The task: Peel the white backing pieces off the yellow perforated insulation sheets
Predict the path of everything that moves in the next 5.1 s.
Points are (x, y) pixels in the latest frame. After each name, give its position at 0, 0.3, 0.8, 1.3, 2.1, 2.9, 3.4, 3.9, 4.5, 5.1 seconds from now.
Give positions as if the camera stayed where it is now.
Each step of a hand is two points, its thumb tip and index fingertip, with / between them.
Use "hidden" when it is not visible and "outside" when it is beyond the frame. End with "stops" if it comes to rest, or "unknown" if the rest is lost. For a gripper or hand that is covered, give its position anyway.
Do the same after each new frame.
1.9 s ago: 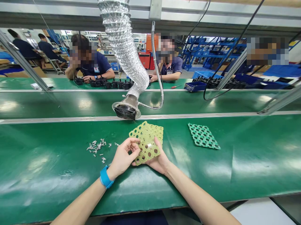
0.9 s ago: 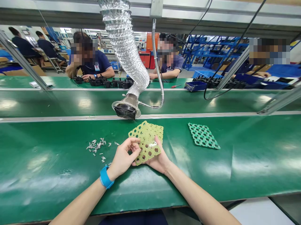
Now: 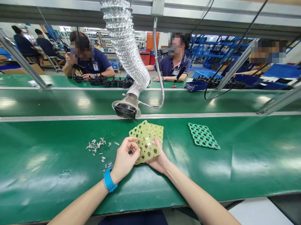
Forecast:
yellow perforated insulation sheet: (147, 146) (148, 145) (148, 144) (147, 144) (149, 139) hidden hidden (149, 141) (145, 149) (144, 149)
left hand: (140, 148)/(137, 140) (140, 149)/(137, 140) (141, 150)/(141, 142) (143, 148)/(141, 142) (114, 139)/(114, 140) unknown
right hand: (153, 135)/(137, 140) (153, 135)/(137, 139) (153, 137)/(136, 141) (153, 136)/(136, 139) (159, 132)/(140, 136) unknown

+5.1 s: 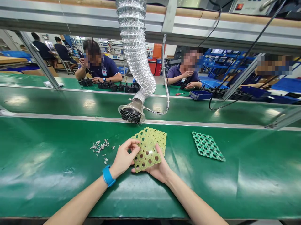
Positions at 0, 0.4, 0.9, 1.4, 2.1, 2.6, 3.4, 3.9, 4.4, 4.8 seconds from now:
yellow perforated insulation sheet: (147, 154) (147, 154) (147, 154) (147, 154) (145, 154) (148, 147) (149, 147) (149, 147) (147, 154) (147, 153)
left hand: (139, 146)/(140, 144) (139, 147)/(140, 144) (137, 147)/(136, 142) (138, 150)/(140, 146) (140, 147)/(139, 142) (118, 138)/(117, 140) (123, 142)/(126, 141) (127, 142)/(128, 144) stops

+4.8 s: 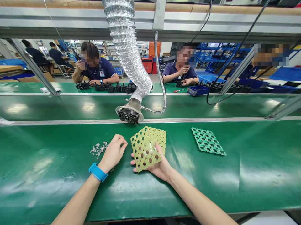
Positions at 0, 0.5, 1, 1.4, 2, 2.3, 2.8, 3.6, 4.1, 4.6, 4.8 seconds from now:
left hand: (126, 143)/(126, 146) (128, 142)/(128, 140) (127, 141)/(127, 142) (131, 140)/(129, 141) (132, 141)/(130, 142) (134, 143)/(134, 145) (135, 143)/(132, 141) stops

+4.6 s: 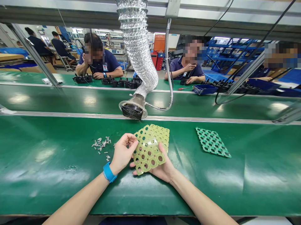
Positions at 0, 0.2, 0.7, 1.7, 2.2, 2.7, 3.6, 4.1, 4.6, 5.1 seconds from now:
right hand: (157, 140)/(135, 146) (158, 141)/(136, 147) (157, 144)/(136, 147) (156, 147)/(135, 149) (158, 144)/(136, 148) (156, 145)/(135, 151) (158, 147)/(136, 152) (157, 145)/(135, 151) (158, 145)/(135, 152) (156, 150)/(135, 147)

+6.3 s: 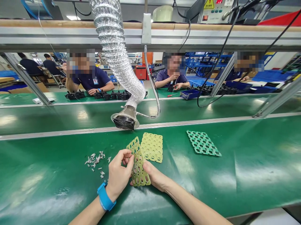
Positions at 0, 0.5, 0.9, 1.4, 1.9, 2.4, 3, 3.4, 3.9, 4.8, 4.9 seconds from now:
left hand: (132, 156)/(131, 154) (133, 156)/(132, 154) (132, 151)/(128, 150) (131, 151)/(129, 150) (130, 152)/(129, 150) (130, 152)/(129, 149) (130, 154)/(132, 154) (130, 154)/(132, 153) (130, 153)/(132, 152) (133, 152)/(130, 147) (133, 152)/(130, 148)
right hand: (143, 164)/(129, 155) (144, 162)/(129, 155) (149, 150)/(129, 159) (150, 149)/(129, 158) (150, 151)/(130, 158) (150, 150)/(130, 160) (147, 159)/(128, 160) (146, 157)/(128, 161) (148, 152)/(128, 161) (147, 158)/(130, 157) (146, 160)/(130, 156)

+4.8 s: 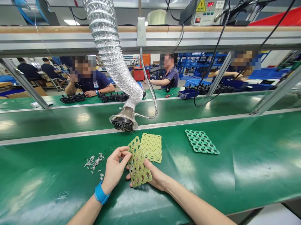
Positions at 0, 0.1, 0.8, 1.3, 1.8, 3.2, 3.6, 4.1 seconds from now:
yellow perforated insulation sheet: (139, 163) (138, 163) (138, 163) (144, 156) (143, 155) (138, 165) stops
left hand: (131, 153)/(129, 148) (132, 153)/(129, 149) (132, 153)/(130, 149) (123, 159)/(123, 160) (121, 160)/(122, 165) (125, 148)/(125, 152) stops
right hand: (146, 158)/(129, 158) (145, 160)/(129, 157) (145, 159)/(130, 161) (152, 147)/(135, 154) (152, 146)/(135, 153) (146, 155)/(128, 164) (145, 157)/(127, 167) (146, 156)/(127, 167)

